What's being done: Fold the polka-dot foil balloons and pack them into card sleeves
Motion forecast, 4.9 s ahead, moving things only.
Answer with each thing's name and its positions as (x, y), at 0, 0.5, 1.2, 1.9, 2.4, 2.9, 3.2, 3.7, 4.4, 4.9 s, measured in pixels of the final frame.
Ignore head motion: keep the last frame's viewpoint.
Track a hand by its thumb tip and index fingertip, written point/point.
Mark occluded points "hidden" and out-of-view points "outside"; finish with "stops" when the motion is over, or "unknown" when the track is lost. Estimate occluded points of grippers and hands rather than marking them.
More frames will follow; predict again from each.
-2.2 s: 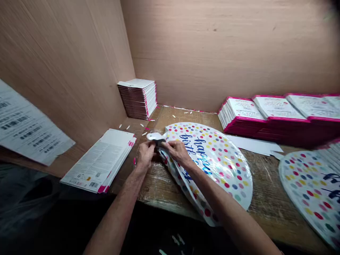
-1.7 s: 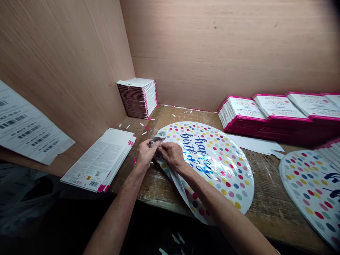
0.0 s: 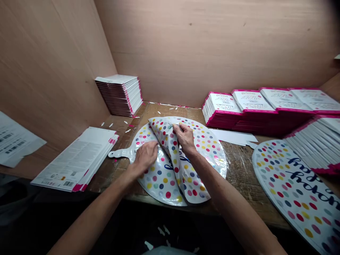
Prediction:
polka-dot foil birthday balloon: (185, 154) (186, 155) (189, 156) (184, 152) (189, 153) (200, 148) (203, 149) (209, 152) (204, 157) (190, 157)
left hand: (157, 148)/(161, 150) (165, 122)/(163, 126) (179, 127)/(172, 120) (166, 161)/(157, 163) (185, 177)/(173, 182) (204, 162)/(207, 162) (209, 165)/(213, 166) (217, 162)/(218, 164) (194, 180)/(186, 185) (183, 157)/(183, 151)
right hand: (175, 126)/(179, 134) (190, 136)/(192, 142) (203, 137)/(204, 138) (181, 149)/(187, 141) (194, 154)/(193, 149) (202, 147)/(195, 146) (224, 150)/(213, 147) (205, 192)/(197, 173) (223, 191)/(223, 190) (218, 184)/(206, 167)

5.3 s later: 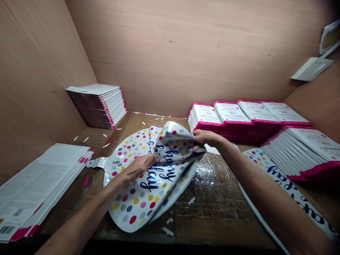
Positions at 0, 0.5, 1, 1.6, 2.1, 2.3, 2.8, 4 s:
polka-dot foil birthday balloon: (174, 144) (173, 141) (169, 144) (167, 142) (214, 150) (212, 149) (157, 199) (157, 166)
left hand: (160, 157)/(153, 166) (159, 151)/(153, 157) (154, 154)/(147, 147) (162, 160)/(152, 146) (164, 160)/(153, 148) (179, 168)/(174, 170) (146, 192)/(139, 192) (143, 170)/(141, 164)
right hand: (192, 143)/(190, 145) (198, 163)/(201, 169) (195, 147)/(198, 153) (182, 154)/(178, 152) (239, 158)/(238, 160) (228, 166)/(227, 168) (177, 210)/(167, 189) (168, 161)/(172, 163)

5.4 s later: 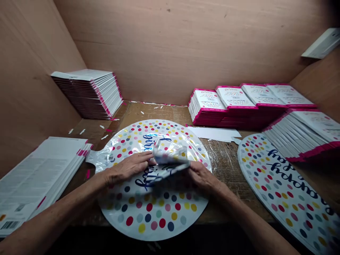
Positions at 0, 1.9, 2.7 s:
polka-dot foil birthday balloon: (169, 161) (156, 193) (187, 186)
white and pink card sleeve: (35, 181) (35, 181) (22, 183)
left hand: (147, 165)/(157, 161) (138, 167)/(136, 158) (60, 175)/(67, 175)
right hand: (183, 167)/(176, 170) (147, 177)/(155, 180) (185, 165)/(186, 170)

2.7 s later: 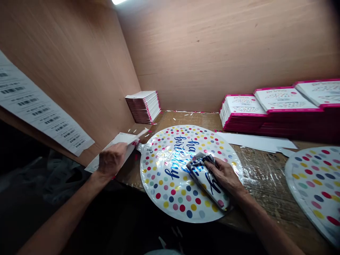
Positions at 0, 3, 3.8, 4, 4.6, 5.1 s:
polka-dot foil birthday balloon: (208, 181) (190, 181) hidden hidden hidden hidden
white and pink card sleeve: (113, 150) (174, 144) (192, 170) (194, 172) (201, 181) (212, 188)
left hand: (127, 149)/(129, 152) (173, 154)/(194, 153) (171, 169)/(161, 182) (195, 166)/(196, 158) (204, 181)/(209, 170) (214, 190)/(220, 178)
right hand: (207, 161)/(209, 167) (193, 193)/(182, 180) (206, 228)/(197, 224) (218, 206)/(212, 206) (204, 195)/(205, 195) (232, 245)/(242, 242)

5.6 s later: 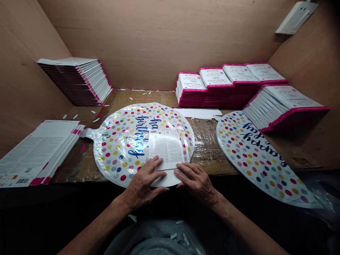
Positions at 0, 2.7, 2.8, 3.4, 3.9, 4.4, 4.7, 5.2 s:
white and pink card sleeve: (166, 156) (69, 62) stops
polka-dot foil birthday balloon: (142, 142) hidden (155, 139) (148, 143) (151, 143) (152, 148) (161, 148) (161, 146)
left hand: (165, 188)/(166, 177) (123, 164)/(128, 163) (106, 157)/(111, 162) (93, 132)/(96, 135) (88, 129)/(81, 125) (138, 124)/(135, 118) (165, 132)/(160, 124) (138, 141)/(134, 139)

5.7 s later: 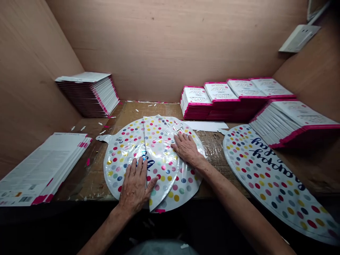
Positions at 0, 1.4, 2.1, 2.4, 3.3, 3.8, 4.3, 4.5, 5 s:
polka-dot foil birthday balloon: (167, 160) (171, 156) (165, 127) (164, 126) (166, 128) (166, 126) (183, 117) (195, 110) (151, 165)
left hand: (156, 177)/(147, 161) (149, 166)/(139, 170) (148, 140)/(149, 140) (148, 134)/(145, 135) (160, 134)/(151, 127) (159, 130)/(149, 124) (164, 132)/(155, 125) (172, 135)/(171, 136) (139, 153)/(133, 159)
right hand: (172, 143)/(174, 135) (201, 158)/(202, 145) (182, 124)/(187, 130) (190, 127)/(193, 134) (190, 124)/(192, 129) (174, 131)/(169, 130) unknown

